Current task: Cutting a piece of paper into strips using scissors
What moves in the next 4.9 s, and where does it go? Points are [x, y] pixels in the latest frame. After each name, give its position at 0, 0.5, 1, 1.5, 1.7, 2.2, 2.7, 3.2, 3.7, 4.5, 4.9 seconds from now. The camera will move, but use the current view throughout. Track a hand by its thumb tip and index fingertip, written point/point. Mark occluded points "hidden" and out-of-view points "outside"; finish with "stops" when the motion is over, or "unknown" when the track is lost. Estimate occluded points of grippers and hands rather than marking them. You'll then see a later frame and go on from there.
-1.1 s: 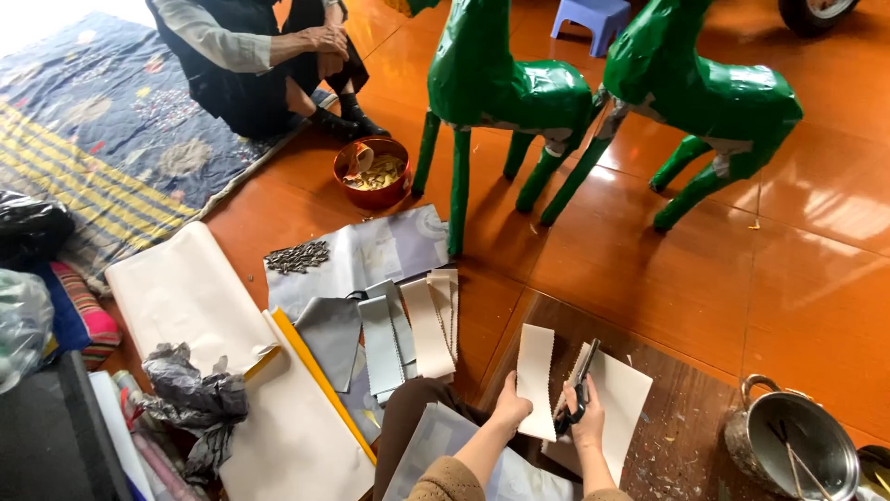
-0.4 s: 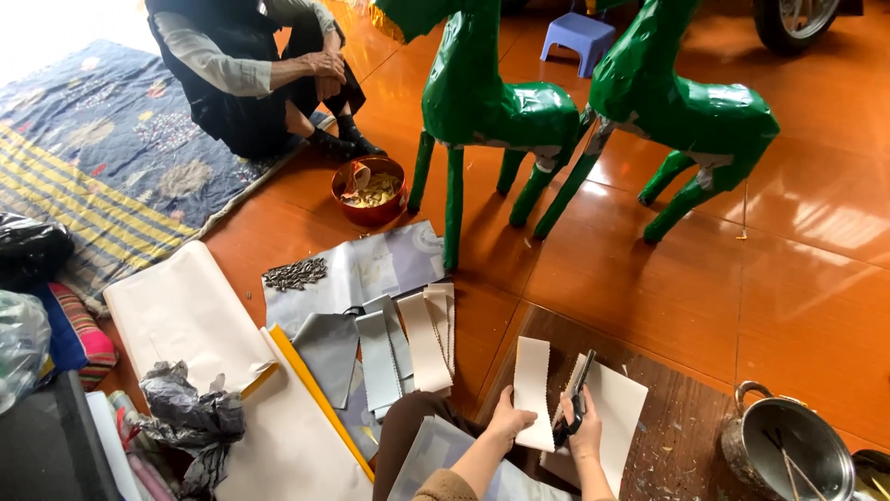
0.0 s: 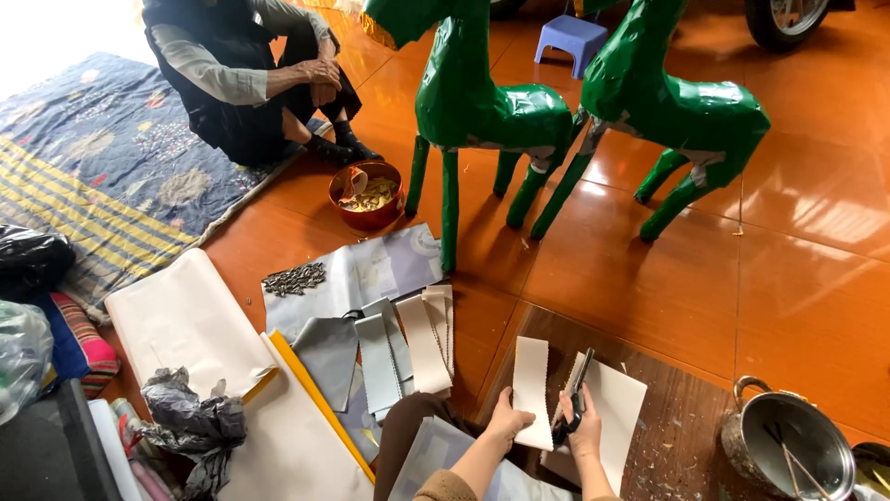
left hand: [534, 416]/[508, 388] [533, 420]/[509, 391] [532, 424]/[510, 390] [542, 423]/[513, 392] [540, 417]/[512, 393] [535, 420]/[519, 402] stops

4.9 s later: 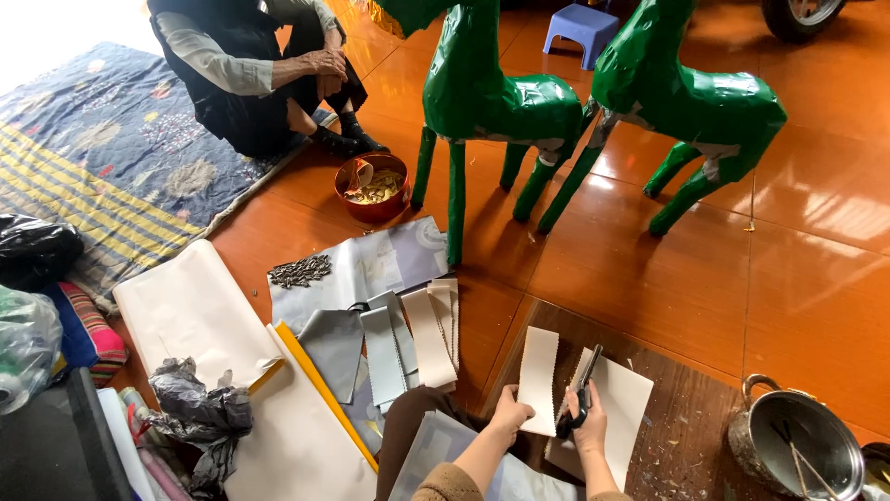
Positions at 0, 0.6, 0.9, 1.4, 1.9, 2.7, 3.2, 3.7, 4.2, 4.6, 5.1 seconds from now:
white paper strip with zigzag edge: [537, 381] [539, 381] [538, 384] [536, 384] [537, 385] [537, 385] [537, 386] [536, 385] [537, 385] [537, 384] [458, 282]
left hand: [531, 412]/[520, 388] [531, 413]/[520, 389] [536, 408]/[521, 390] [537, 410]/[519, 393] [535, 412]/[524, 396] [535, 414]/[517, 394] [535, 415]/[517, 394] [535, 413]/[521, 397] [535, 413]/[526, 400] [531, 417]/[523, 389] [454, 320]/[444, 283]

